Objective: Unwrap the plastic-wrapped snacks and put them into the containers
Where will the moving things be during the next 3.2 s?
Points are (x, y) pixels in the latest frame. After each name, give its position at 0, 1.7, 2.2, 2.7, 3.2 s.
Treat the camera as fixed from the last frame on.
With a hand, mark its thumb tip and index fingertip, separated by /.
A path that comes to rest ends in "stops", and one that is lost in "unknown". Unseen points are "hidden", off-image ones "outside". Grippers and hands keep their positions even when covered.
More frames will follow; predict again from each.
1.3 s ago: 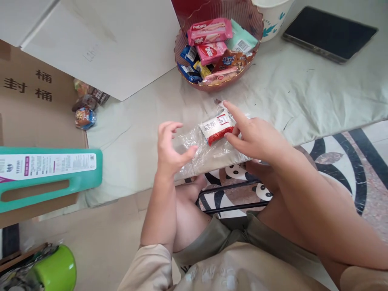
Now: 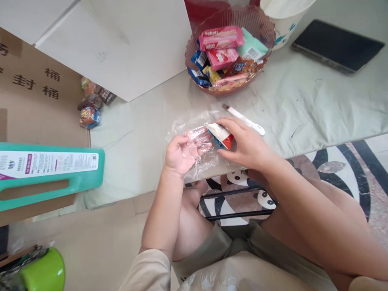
red and white snack packet: (221, 135) (255, 38) stops
clear plastic wrapper: (199, 145) (194, 145) (212, 157) (216, 140) (219, 134)
left hand: (191, 138)/(193, 139) (167, 135)/(168, 147) (176, 135)/(175, 146) (178, 118)/(178, 130) (176, 115)/(180, 121)
right hand: (221, 150)/(212, 125) outside (227, 137)/(227, 123) (269, 99)/(269, 106) (262, 105)/(262, 110)

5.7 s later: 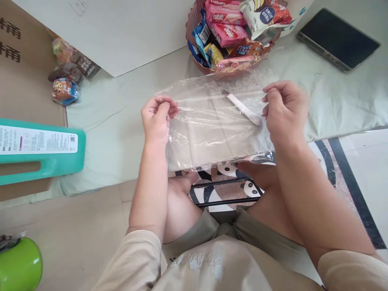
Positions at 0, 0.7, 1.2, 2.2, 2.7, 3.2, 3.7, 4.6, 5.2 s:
clear plastic wrapper: (219, 121) (214, 117) (218, 105) (233, 120) (227, 113) (223, 110) (216, 121) (212, 117) (209, 116)
left hand: (170, 103)/(169, 102) (189, 113)/(185, 115) (184, 111)/(184, 99) (171, 105)/(162, 120) (175, 108)/(171, 117) (175, 110)/(172, 116) (183, 115)/(171, 96) (194, 137)/(194, 113) (180, 120)/(187, 111)
right hand: (270, 92)/(262, 91) (258, 104)/(269, 85) (269, 100)/(264, 98) (263, 91)/(277, 81) (261, 89)/(268, 84) (288, 76)/(270, 98) (245, 113)/(252, 92) (229, 131)/(225, 132) (220, 144)/(215, 138)

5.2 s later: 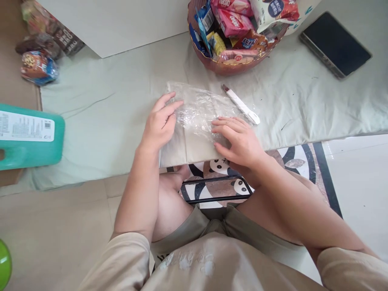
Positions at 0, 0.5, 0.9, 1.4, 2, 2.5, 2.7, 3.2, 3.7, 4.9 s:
clear plastic wrapper: (206, 112) (196, 110) (194, 112) (193, 109) (187, 115) (186, 117) (187, 118) (189, 119) (188, 128) (211, 119)
left hand: (175, 113)/(184, 104) (154, 100)/(157, 98) (154, 100)/(154, 103) (160, 89)/(157, 90) (138, 83)/(139, 93) (143, 83)/(144, 91) (152, 104)/(142, 90) (156, 110)/(152, 101) (151, 122)/(158, 111) unknown
right hand: (216, 142)/(211, 135) (212, 148)/(208, 137) (212, 147)/(209, 140) (211, 146)/(208, 139) (211, 144)/(207, 140) (211, 144)/(207, 140) (212, 144)/(208, 140) (211, 144)/(207, 140) (224, 132)/(221, 137) (228, 124)/(223, 123)

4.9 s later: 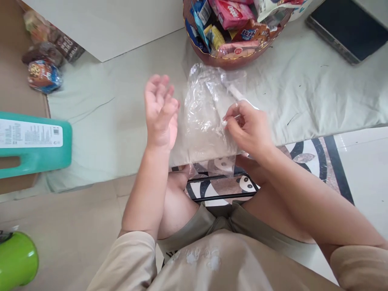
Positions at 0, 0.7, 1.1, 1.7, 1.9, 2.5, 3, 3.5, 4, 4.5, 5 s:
clear plastic wrapper: (212, 117) (229, 113) (216, 93) (217, 132) (218, 132) (216, 136) (216, 137) (218, 134) (220, 134) (217, 133) (216, 127)
right hand: (230, 122)/(225, 121) (238, 109)/(232, 111) (231, 115)/(235, 100) (229, 118)/(243, 118) (233, 115)/(236, 109) (227, 121)/(231, 116) (227, 122)/(229, 117) (234, 111)/(242, 110) (236, 104)/(236, 111) (232, 115)/(239, 92) (237, 113)/(246, 87)

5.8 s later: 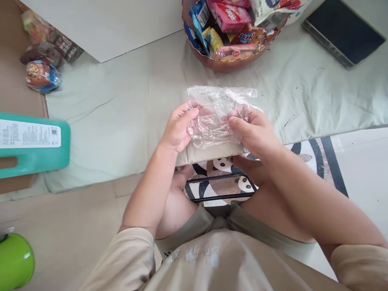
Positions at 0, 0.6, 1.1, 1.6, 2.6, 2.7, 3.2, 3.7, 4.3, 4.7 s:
clear plastic wrapper: (219, 116) (205, 90) (232, 83) (220, 129) (218, 135) (218, 135) (220, 128) (222, 132) (225, 139) (222, 125)
left hand: (202, 109)/(202, 108) (196, 109)/(196, 107) (227, 115)/(227, 111) (198, 109)/(204, 115) (200, 108)/(200, 121) (201, 111)/(203, 119) (208, 127)/(208, 121) (202, 121)/(199, 123) (202, 133)/(212, 117) (217, 118)/(219, 104)
right hand: (226, 117)/(230, 117) (250, 97)/(248, 100) (241, 104)/(238, 103) (224, 131)/(224, 126) (226, 120)/(224, 129) (227, 116)/(228, 133) (229, 123)/(225, 120) (242, 115)/(234, 126) (232, 130)/(229, 124) (226, 138)/(226, 141)

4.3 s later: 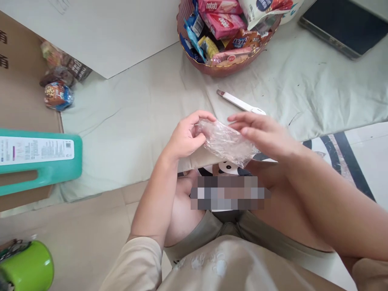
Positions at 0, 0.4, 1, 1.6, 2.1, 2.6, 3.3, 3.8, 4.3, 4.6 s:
clear plastic wrapper: (227, 142) (223, 129) (227, 128) (237, 117) outside outside hidden hidden outside outside
left hand: (204, 138)/(213, 121) (217, 122)/(218, 108) (228, 122)/(233, 109) (243, 126)/(234, 109) (281, 27)/outside outside (276, 4)/(290, 2) (269, 8)/outside outside outside/(219, 28)
right hand: (234, 133)/(231, 127) (228, 141)/(228, 145) (231, 126)/(235, 114) (241, 100)/(242, 116) (295, 65)/(293, 61) (303, 51)/(295, 58) (284, 60)/(276, 67) (308, 51)/(299, 57) (364, 24)/(333, 43) (298, 51)/(302, 64)

